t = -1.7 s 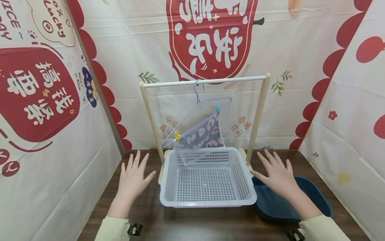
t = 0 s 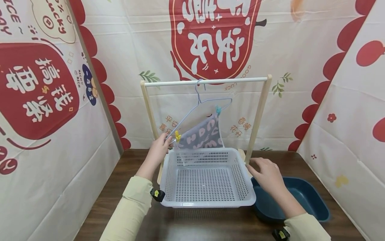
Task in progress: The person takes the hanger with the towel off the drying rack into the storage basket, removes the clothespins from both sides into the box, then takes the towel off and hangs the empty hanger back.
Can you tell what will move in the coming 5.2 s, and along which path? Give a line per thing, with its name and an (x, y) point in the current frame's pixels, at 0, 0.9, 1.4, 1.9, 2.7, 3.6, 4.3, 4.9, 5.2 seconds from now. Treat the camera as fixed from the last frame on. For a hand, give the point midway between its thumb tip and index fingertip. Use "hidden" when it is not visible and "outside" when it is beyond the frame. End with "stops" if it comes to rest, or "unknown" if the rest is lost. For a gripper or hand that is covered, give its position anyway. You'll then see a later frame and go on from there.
light blue wire hanger: (200, 103) (205, 99) (210, 98) (211, 97) (210, 89) (208, 112) (211, 124) (210, 127) (209, 129)
gray towel with pink letters: (201, 136) (201, 136) (202, 137) (200, 138) (204, 139) (202, 167) (201, 178) stops
teal clothespin: (218, 110) (225, 113) (230, 117) (228, 116) (236, 107) (242, 134) (241, 147) (241, 151) (242, 152)
yellow clothespin: (177, 136) (177, 130) (179, 129) (181, 128) (180, 128) (170, 151) (170, 161) (169, 162) (168, 163)
left hand: (177, 137) (175, 131) (177, 127) (179, 126) (176, 126) (163, 150) (164, 158) (163, 160) (163, 161)
right hand: (254, 163) (246, 158) (245, 154) (244, 153) (247, 147) (254, 143) (251, 140) (248, 146) (249, 146)

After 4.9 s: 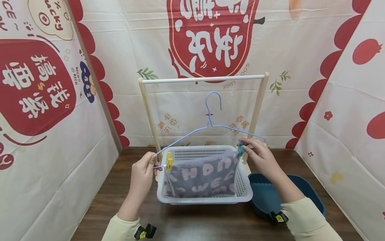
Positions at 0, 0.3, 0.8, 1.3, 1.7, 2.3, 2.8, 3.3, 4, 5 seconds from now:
light blue wire hanger: (210, 126) (209, 127) (205, 128) (200, 125) (197, 125) (195, 125) (195, 125) (196, 126) (197, 126) (204, 124)
gray towel with pink letters: (202, 176) (201, 177) (198, 177) (195, 176) (194, 175) (194, 175) (194, 175) (194, 175) (195, 176) (199, 176)
teal clothespin: (241, 149) (241, 149) (243, 147) (246, 150) (251, 156) (260, 165) (260, 177) (259, 184) (261, 194) (261, 194)
yellow clothespin: (170, 161) (169, 162) (166, 163) (163, 162) (161, 162) (161, 164) (161, 164) (161, 164) (163, 164) (168, 163)
left hand: (164, 159) (163, 160) (161, 161) (157, 161) (155, 162) (156, 162) (156, 163) (156, 163) (157, 162) (163, 161)
right hand: (248, 144) (249, 144) (253, 142) (257, 144) (260, 150) (262, 163) (262, 175) (263, 186) (266, 182) (243, 166)

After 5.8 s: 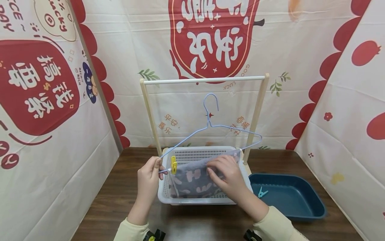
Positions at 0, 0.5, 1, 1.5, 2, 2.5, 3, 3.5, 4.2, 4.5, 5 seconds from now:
light blue wire hanger: (209, 127) (210, 126) (216, 129) (219, 130) (221, 131) (223, 131) (217, 129) (213, 128) (202, 125) (199, 124) (197, 124)
gray towel with pink letters: (199, 179) (197, 182) (211, 174) (221, 174) (222, 174) (224, 174) (204, 182) (202, 180) (197, 177) stops
yellow clothespin: (174, 165) (176, 166) (178, 167) (180, 167) (180, 168) (182, 169) (190, 164) (201, 162) (222, 164) (233, 167) (240, 170)
left hand: (169, 162) (170, 163) (172, 164) (175, 165) (177, 166) (177, 166) (174, 165) (171, 164) (163, 163) (160, 164) (159, 164)
right hand: (213, 168) (199, 168) (191, 168) (187, 163) (187, 164) (191, 163) (199, 158) (207, 156) (227, 161) (232, 166) (240, 170)

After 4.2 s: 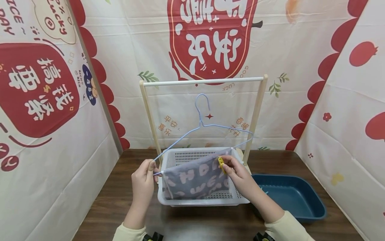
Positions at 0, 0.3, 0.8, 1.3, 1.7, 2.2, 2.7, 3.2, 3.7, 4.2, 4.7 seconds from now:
light blue wire hanger: (202, 126) (198, 125) (197, 125) (196, 125) (196, 126) (196, 126) (198, 126) (203, 128) (211, 131) (213, 135) (217, 139)
gray towel with pink letters: (196, 178) (195, 177) (195, 177) (195, 177) (195, 177) (195, 176) (195, 176) (198, 177) (202, 181) (204, 183) (206, 183)
yellow clothespin: (221, 164) (231, 167) (238, 169) (251, 176) (258, 181) (262, 196) (263, 206) stops
left hand: (162, 164) (159, 165) (159, 165) (158, 166) (158, 166) (158, 166) (159, 166) (162, 166) (168, 168) (169, 171) (174, 167)
right hand: (227, 162) (231, 166) (240, 171) (254, 177) (262, 181) (269, 189) (267, 186) (254, 171) (239, 160) (234, 165) (235, 167)

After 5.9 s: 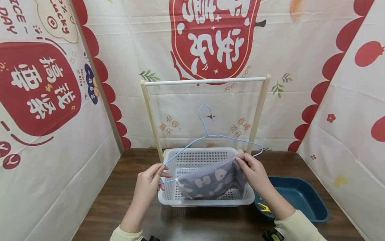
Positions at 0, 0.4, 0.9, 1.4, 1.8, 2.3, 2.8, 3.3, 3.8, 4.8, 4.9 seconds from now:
light blue wire hanger: (206, 136) (204, 136) (200, 137) (198, 142) (194, 144) (183, 132) (182, 126) (183, 123) (184, 115) (184, 96) (184, 95)
gray towel with pink letters: (212, 180) (217, 177) (222, 170) (225, 166) (226, 164) (226, 163) (224, 169) (210, 183) stops
left hand: (173, 169) (173, 169) (170, 169) (169, 170) (167, 170) (161, 167) (159, 166) (160, 163) (159, 154) (160, 132) (160, 131)
right hand: (241, 160) (247, 153) (253, 144) (254, 138) (257, 135) (259, 136) (246, 144) (239, 145) (236, 154) (239, 164) (239, 164)

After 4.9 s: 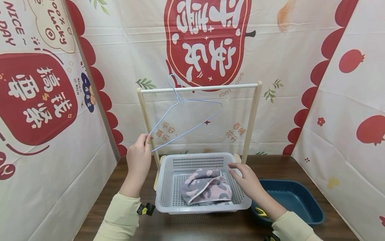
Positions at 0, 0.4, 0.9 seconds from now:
light blue wire hanger: (179, 101) (183, 110) (182, 113)

